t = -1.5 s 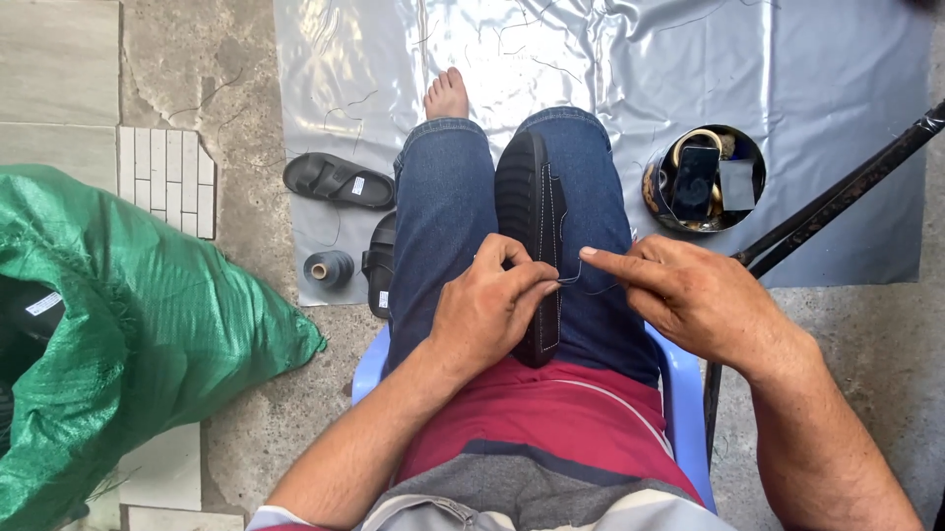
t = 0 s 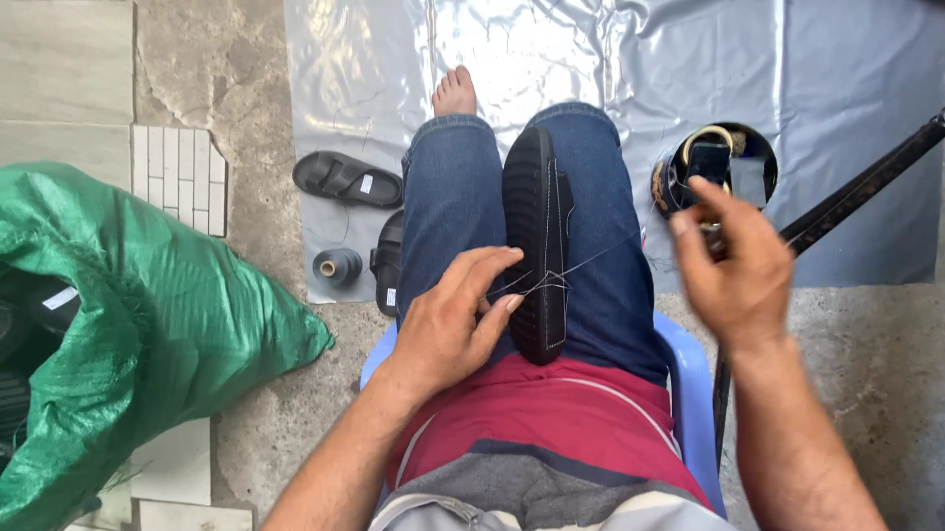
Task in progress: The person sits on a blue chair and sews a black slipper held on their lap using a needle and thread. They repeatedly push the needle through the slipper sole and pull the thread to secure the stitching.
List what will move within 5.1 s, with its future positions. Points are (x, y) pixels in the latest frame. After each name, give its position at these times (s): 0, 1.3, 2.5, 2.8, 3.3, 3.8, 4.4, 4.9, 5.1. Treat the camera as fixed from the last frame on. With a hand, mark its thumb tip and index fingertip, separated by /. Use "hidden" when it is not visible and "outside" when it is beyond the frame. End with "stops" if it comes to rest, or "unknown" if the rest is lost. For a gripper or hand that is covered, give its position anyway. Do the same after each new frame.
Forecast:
stitching awl needle: (709, 230) (599, 272) (561, 262) (562, 262) (555, 263) (558, 279) (557, 267) (546, 269) (548, 270)
thin grey sewing thread: (561, 276) (523, 278) (416, 280) (416, 280) (416, 280) (460, 287) (511, 295) (534, 297) (517, 279)
left hand: (514, 301)/(517, 256) (488, 296)/(512, 262) (540, 298)/(533, 222) (546, 295)/(540, 221) (545, 301)/(536, 221) (544, 313)/(517, 233) (472, 320)/(478, 312) (530, 308)/(542, 296) (497, 273)/(488, 252)
right hand: (678, 220)/(696, 182) (567, 263)/(562, 257) (600, 276)/(560, 261) (600, 279)/(560, 261) (575, 270)/(560, 266) (574, 298)/(564, 292) (578, 287)/(566, 275) (569, 288)/(555, 277) (568, 286)/(556, 275)

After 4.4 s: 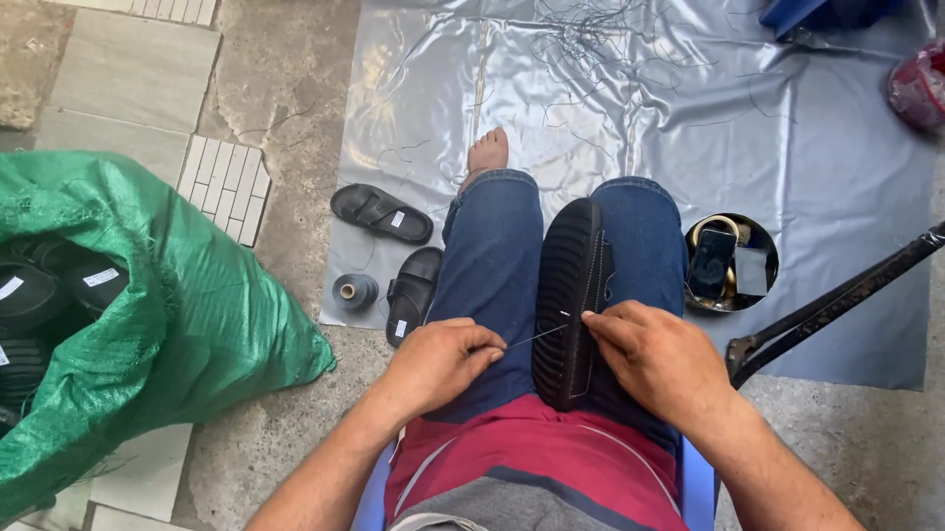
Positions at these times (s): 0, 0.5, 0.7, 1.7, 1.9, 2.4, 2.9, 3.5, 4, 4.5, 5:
stitching awl needle: (582, 316) (572, 316) (574, 316) (617, 332) (630, 325) (591, 331) (726, 313) (621, 324) (604, 293) (584, 313) (582, 312)
thin grey sewing thread: (537, 335) (563, 337) (546, 321) (601, 322) (590, 324) (580, 332) (591, 335) (549, 318) (527, 317) (551, 319) (548, 324)
left hand: (499, 353)/(505, 347) (559, 347)/(571, 338) (529, 312)/(523, 291) (583, 337)/(592, 297) (579, 319)/(584, 312) (560, 348)/(558, 349) (543, 349)/(554, 321) (552, 369)/(553, 294) (410, 257)/(409, 281) (562, 339)/(567, 269) (566, 335)/(568, 267)
right hand: (600, 337)/(589, 325) (592, 336)/(580, 325) (591, 334)/(582, 323) (632, 351)/(612, 291) (601, 330)/(597, 317) (593, 339)/(594, 327) (691, 295)/(697, 262) (591, 307)/(588, 302) (631, 321)/(608, 295) (621, 334)/(584, 313) (618, 337)/(581, 313)

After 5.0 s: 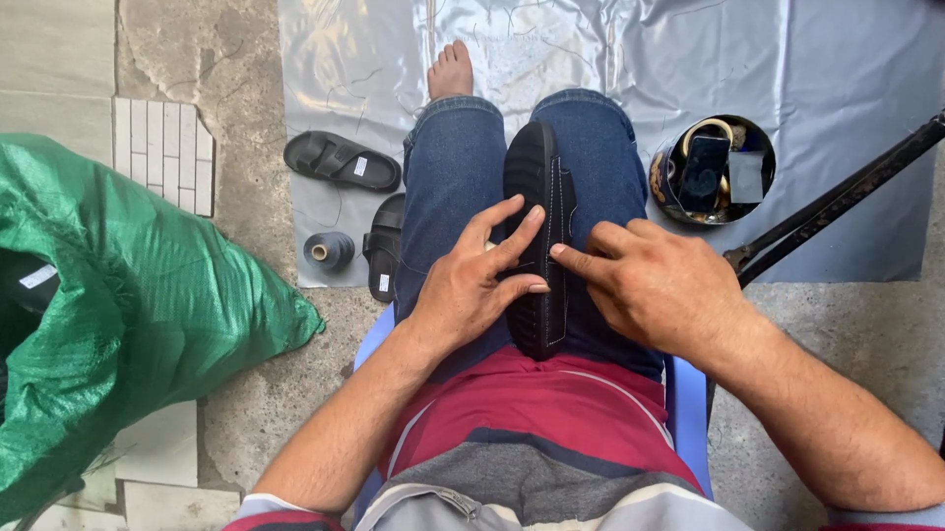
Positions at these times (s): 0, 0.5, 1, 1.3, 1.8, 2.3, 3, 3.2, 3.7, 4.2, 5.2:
stitching awl needle: (560, 257) (555, 254) (557, 256) (557, 256) (632, 238) (622, 265) (689, 243) (614, 262) (613, 254) (580, 253) (564, 250)
thin grey sewing thread: (522, 275) (520, 281) (518, 286) (528, 262) (586, 252) (565, 261) (568, 274) (559, 277) (534, 263) (496, 262) (414, 249)
left hand: (543, 285)/(538, 209) (547, 283)/(540, 204) (490, 315)/(492, 313) (509, 258)/(515, 241) (542, 283)/(562, 232) (543, 263)/(543, 256) (503, 290)/(532, 243) (508, 284)/(519, 275) (533, 285)/(533, 238) (375, 215)/(361, 223) (543, 276)/(541, 199)
right hand: (600, 279)/(558, 257) (579, 265)/(559, 255) (577, 275)/(561, 254) (576, 276)/(557, 253) (676, 273)/(626, 227) (583, 255)/(581, 266) (653, 233)/(654, 189) (581, 254)/(575, 242) (570, 250)/(567, 242) (613, 267)/(589, 245) (610, 264)/(563, 248)

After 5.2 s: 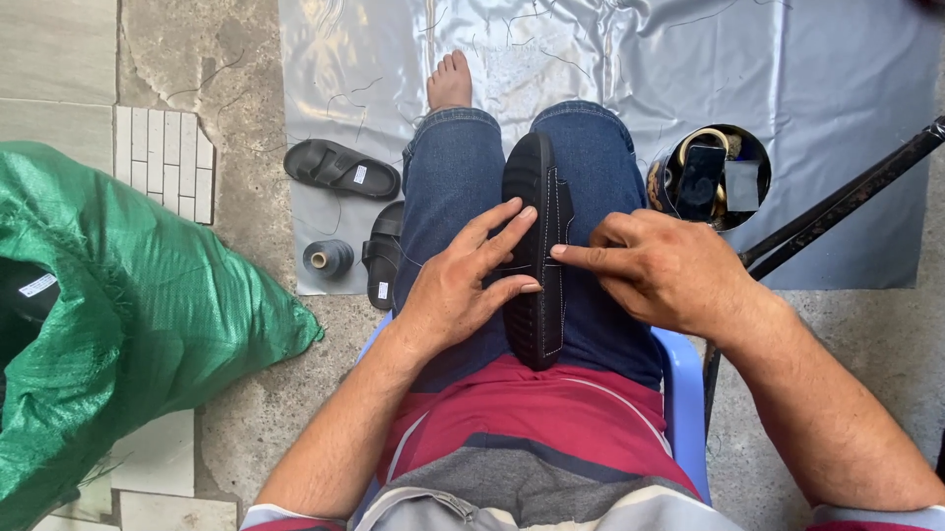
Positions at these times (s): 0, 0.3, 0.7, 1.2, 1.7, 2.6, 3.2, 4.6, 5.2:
stitching awl needle: (558, 258) (559, 254) (557, 255) (556, 253) (545, 256) (552, 260) (603, 273) (586, 260) (601, 261)
thin grey sewing thread: (517, 267) (517, 267) (517, 267) (517, 267) (523, 269) (556, 265) (578, 263) (561, 256) (518, 263)
left hand: (537, 285)/(534, 209) (541, 282)/(538, 207) (544, 284)/(541, 207) (549, 282)/(540, 204) (517, 276)/(518, 229) (493, 273)/(551, 235) (555, 272)/(560, 260) (504, 346)/(529, 358) (489, 277)/(513, 247)
right hand: (604, 272)/(557, 256) (597, 269)/(558, 253) (590, 272)/(561, 257) (573, 265)/(564, 257) (560, 266)/(553, 257) (579, 286)/(557, 263) (619, 294)/(589, 227) (558, 246)/(556, 234) (573, 252)/(570, 241)

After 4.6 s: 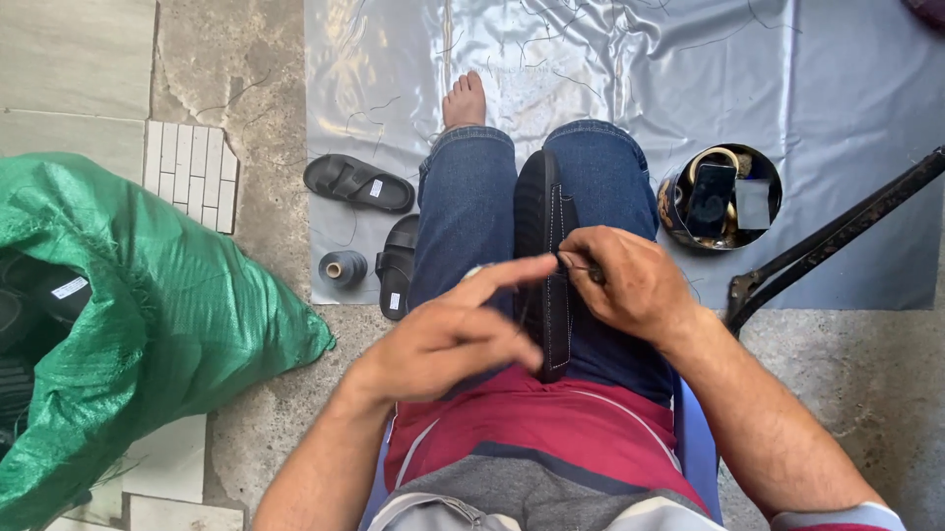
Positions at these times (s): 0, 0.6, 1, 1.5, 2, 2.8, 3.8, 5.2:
stitching awl needle: (592, 271) (607, 272) (561, 260) (564, 262) (560, 262) (561, 258) (632, 252) (603, 277)
thin grey sewing thread: (569, 267) (526, 273) (516, 268) (528, 270) (528, 270) (520, 280) (598, 267) (554, 286)
left hand: (511, 352)/(535, 364) (497, 287)/(522, 258) (480, 257)/(489, 211) (543, 290)/(539, 217) (546, 288)/(537, 218) (482, 300)/(488, 291) (575, 292)/(576, 237) (505, 289)/(522, 254)
right hand: (565, 258)/(563, 246) (580, 264)/(577, 252) (600, 273)/(569, 257) (608, 278)/(566, 261) (594, 276)/(564, 262) (583, 273)/(571, 264) (668, 280)/(620, 236) (586, 283)/(578, 261)

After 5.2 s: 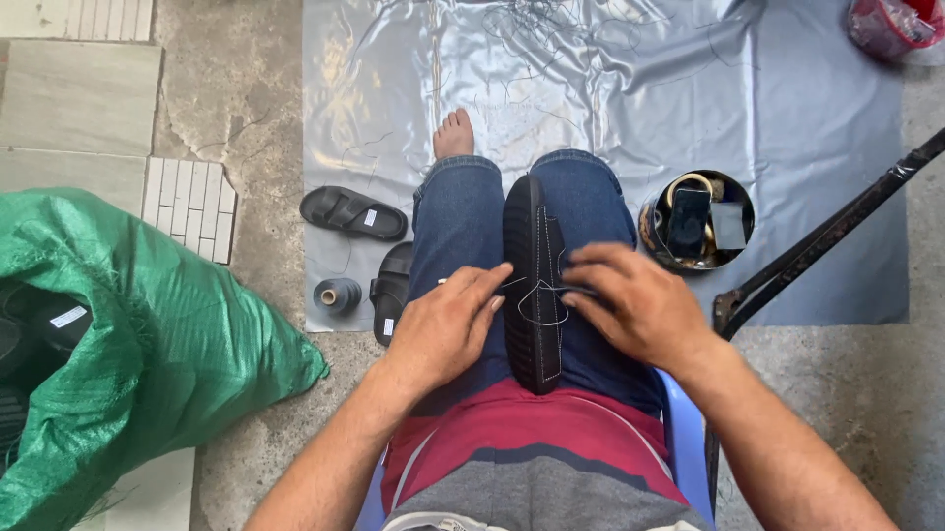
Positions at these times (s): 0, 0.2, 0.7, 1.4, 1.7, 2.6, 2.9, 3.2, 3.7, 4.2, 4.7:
stitching awl needle: (588, 291) (582, 277) (595, 277) (549, 276) (549, 270) (548, 267) (552, 264) (543, 263) (540, 266) (556, 267) (607, 260)
thin grey sewing thread: (542, 299) (538, 299) (535, 275) (516, 283) (523, 278) (520, 277) (519, 277) (518, 276) (518, 274) (548, 270) (578, 265)
left hand: (496, 303)/(511, 271) (504, 324)/(516, 322) (513, 299)/(526, 272) (491, 287)/(500, 234) (531, 300)/(524, 230) (535, 292)/(527, 226) (546, 291)/(536, 224) (505, 287)/(513, 268) (504, 276)/(514, 264) (503, 274)/(547, 239) (548, 277)/(553, 264)
right hand: (572, 297)/(563, 276) (549, 272)/(548, 266) (558, 271)/(556, 264) (585, 286)/(555, 274) (589, 281)/(551, 266) (573, 278)/(553, 267) (564, 276)/(556, 266) (565, 275)/(552, 263) (557, 282)/(544, 269) (599, 294)/(558, 269) (640, 282)/(593, 241)

